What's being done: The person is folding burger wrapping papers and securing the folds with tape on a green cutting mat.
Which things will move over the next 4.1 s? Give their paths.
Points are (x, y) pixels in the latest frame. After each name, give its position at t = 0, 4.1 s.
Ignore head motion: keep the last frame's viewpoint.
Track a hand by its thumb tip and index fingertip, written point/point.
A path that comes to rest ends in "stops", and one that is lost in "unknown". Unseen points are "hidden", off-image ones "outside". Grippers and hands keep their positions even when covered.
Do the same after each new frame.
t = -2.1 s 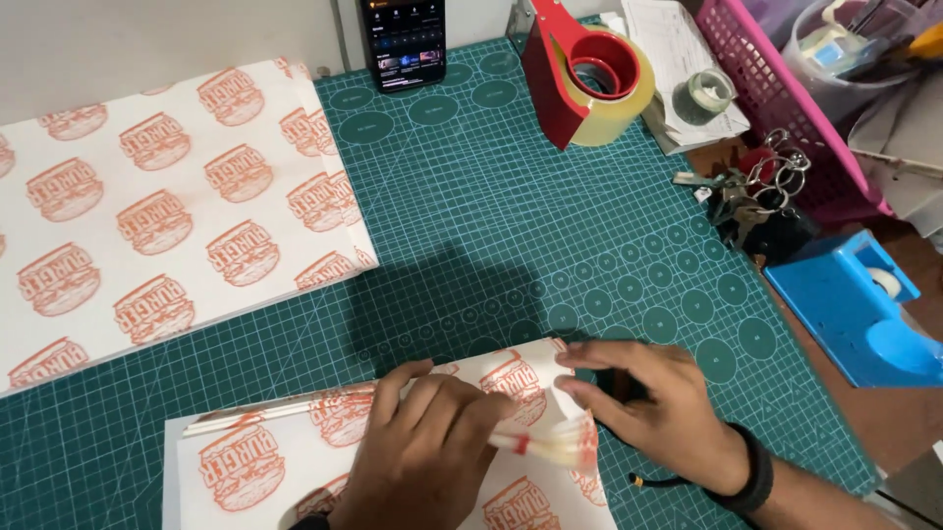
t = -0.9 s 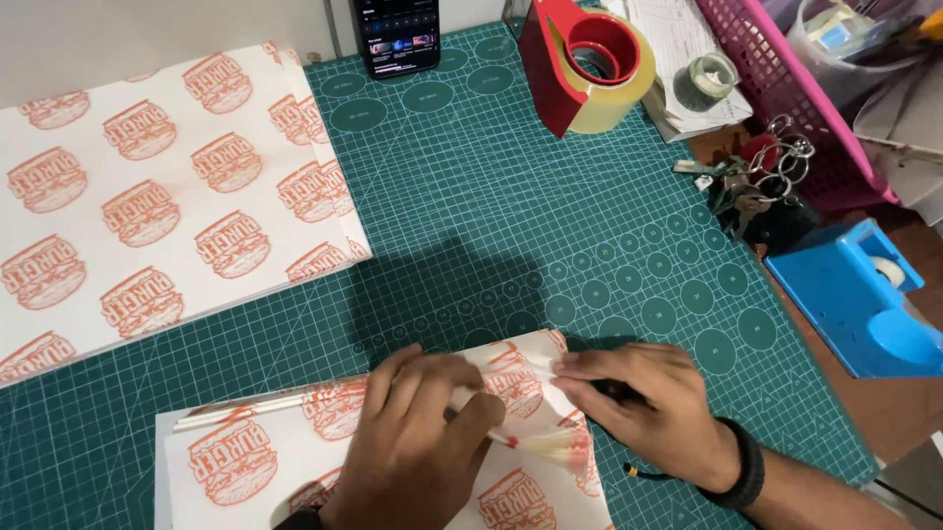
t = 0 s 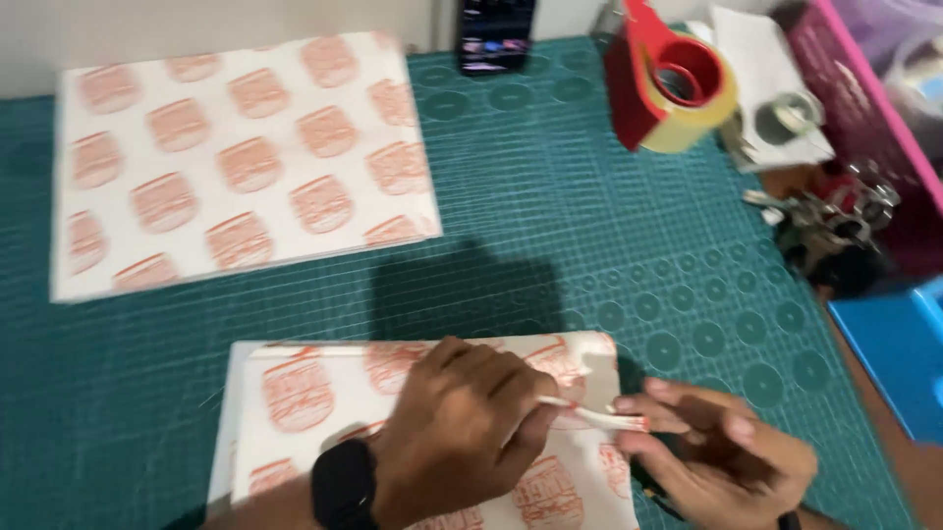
thin batch of burger wrapping papers: (427, 449) (112, 425)
right hand: (624, 454)/(740, 417) (635, 392)/(641, 354)

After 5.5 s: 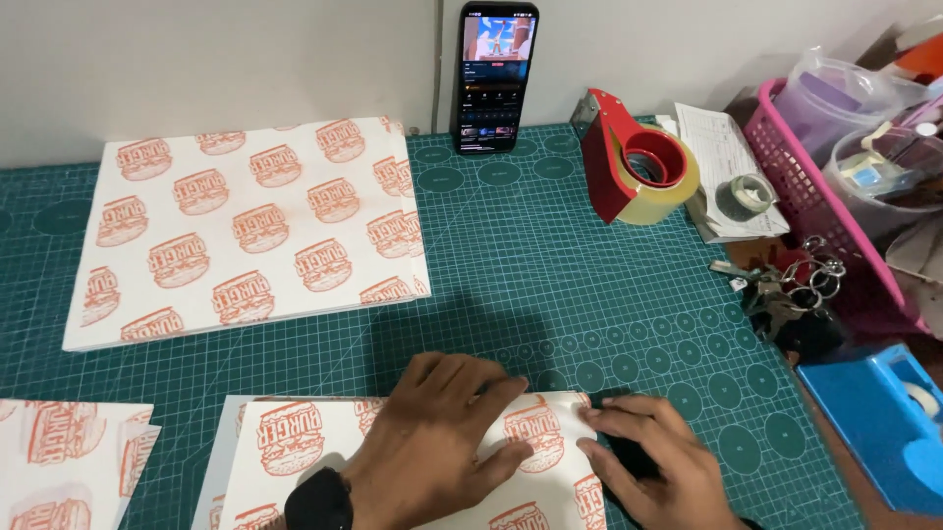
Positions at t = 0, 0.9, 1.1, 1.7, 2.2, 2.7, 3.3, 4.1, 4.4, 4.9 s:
stack of burger wrapping papers: (413, 468) (416, 478) (419, 473) (426, 468) (424, 471) (425, 473) (422, 472) (414, 438) (413, 439) (413, 447)
left hand: (530, 443)/(521, 387) (498, 423)/(496, 441) (501, 426)/(498, 442) (500, 428)/(514, 438) (497, 425)/(515, 436) (496, 419)/(515, 432) (497, 428)/(517, 440) (504, 438)/(509, 444) (503, 433)/(511, 443) (507, 426)/(506, 443)
right hand: (588, 448)/(587, 417) (597, 459)/(616, 430) (608, 442)/(618, 413) (590, 455)/(613, 419) (583, 449)/(593, 414) (583, 442)/(597, 408) (584, 443)/(603, 407) (583, 440)/(603, 408) (598, 426)/(610, 397) (604, 440)/(615, 397)

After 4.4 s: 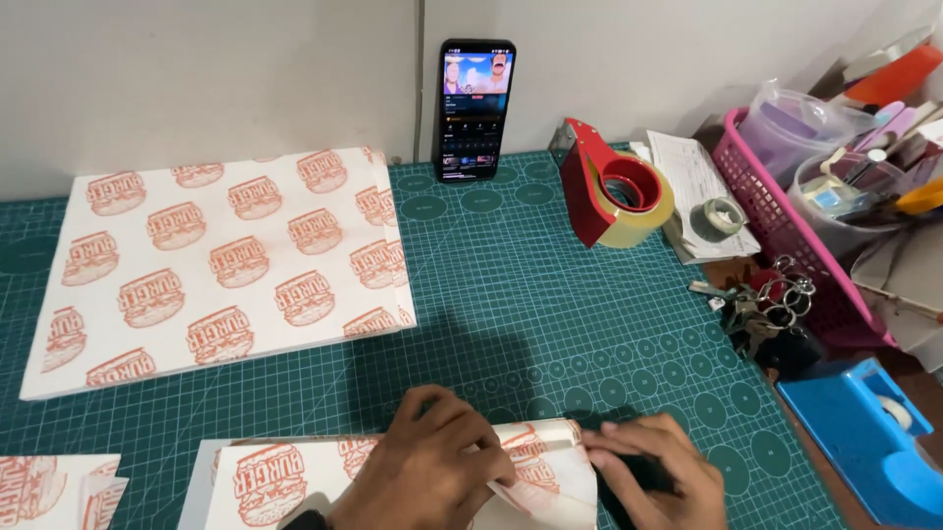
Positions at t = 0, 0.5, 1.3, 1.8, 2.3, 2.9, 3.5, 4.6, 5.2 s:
stack of burger wrapping papers: (401, 483) (402, 491) (396, 501) (398, 502) (398, 504) (399, 505) (399, 516) stops
right hand: (587, 456)/(598, 426) (593, 470)/(603, 425) (594, 468)/(613, 420) (590, 482)/(620, 445) (580, 476)/(602, 437) (579, 471)/(595, 430) (579, 479)/(600, 444) (575, 464)/(592, 426) (597, 482)/(614, 459)

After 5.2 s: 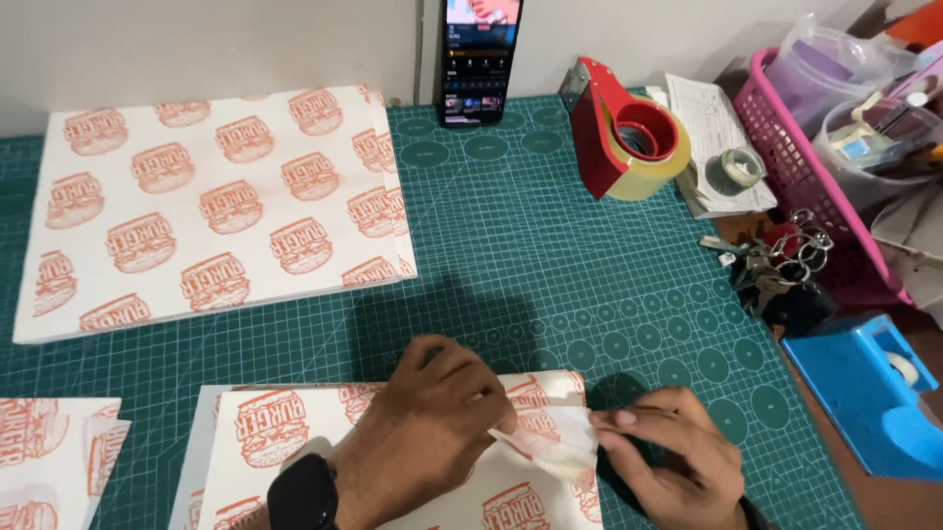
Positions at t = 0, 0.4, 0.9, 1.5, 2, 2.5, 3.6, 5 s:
left hand: (490, 414)/(498, 422) (499, 413)/(504, 423) (496, 412)/(501, 426) (499, 418)/(501, 429) (503, 413)/(501, 434) (496, 412)/(516, 407) (494, 411)/(502, 419) (506, 426)/(512, 409)
right hand: (599, 431)/(618, 409) (576, 417)/(589, 385) (595, 427)/(613, 398) (583, 430)/(605, 406) (577, 419)/(589, 383) (580, 416)/(590, 376) (599, 420)/(608, 393) (582, 419)/(595, 380)

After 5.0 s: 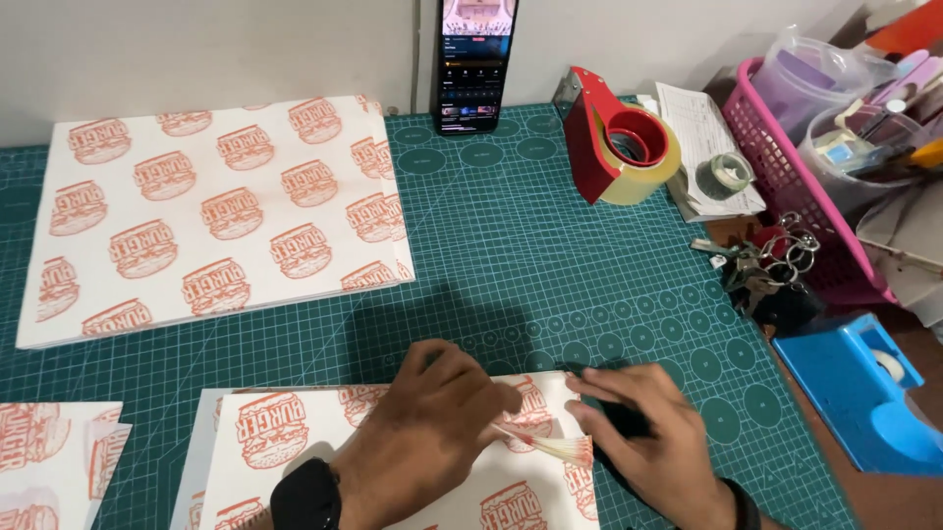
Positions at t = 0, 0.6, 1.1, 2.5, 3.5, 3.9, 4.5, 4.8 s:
left hand: (503, 423)/(509, 406) (491, 411)/(494, 422) (488, 417)/(499, 422) (497, 414)/(504, 417) (499, 413)/(499, 425) (502, 420)/(503, 421) (496, 418)/(506, 411) (493, 421)/(504, 424)
right hand: (577, 416)/(589, 377) (591, 414)/(604, 378) (586, 426)/(605, 398) (580, 413)/(597, 372) (588, 421)/(609, 381) (572, 419)/(593, 386) (574, 416)/(593, 375) (578, 426)/(603, 393)

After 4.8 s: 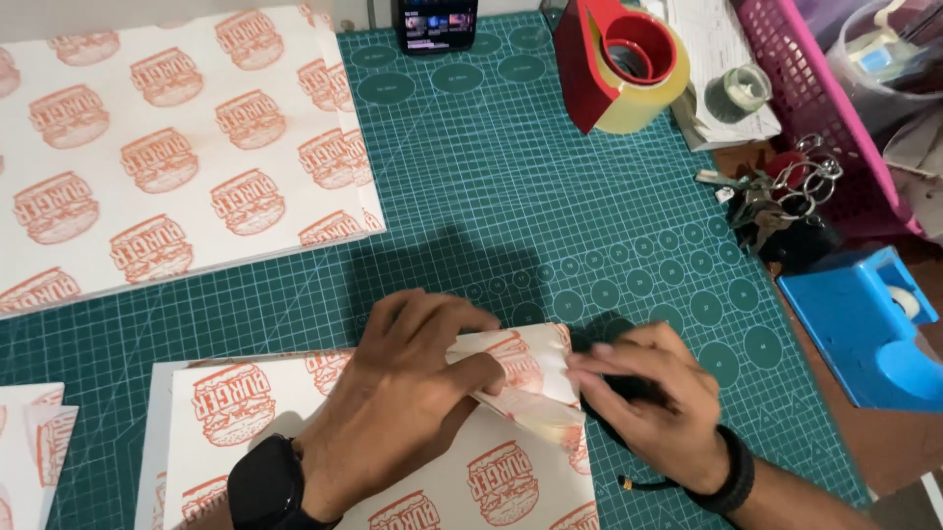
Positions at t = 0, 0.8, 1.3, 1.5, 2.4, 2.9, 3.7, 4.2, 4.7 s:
stack of burger wrapping papers: (380, 445) (379, 436) (376, 428) stops
left hand: (476, 384)/(488, 388) (480, 379)/(491, 366) (481, 390)/(486, 380) (485, 382)/(484, 388) (484, 384)/(490, 385) (483, 387)/(486, 383) (486, 390)/(492, 375) (486, 386)/(485, 383) (476, 383)/(483, 378)
right hand: (570, 383)/(597, 349) (563, 371)/(582, 329) (580, 373)/(597, 336) (562, 368)/(577, 331) (584, 374)/(608, 352) (568, 378)/(591, 354) (574, 366)/(593, 330) (584, 371)/(606, 340) (570, 373)/(591, 341)

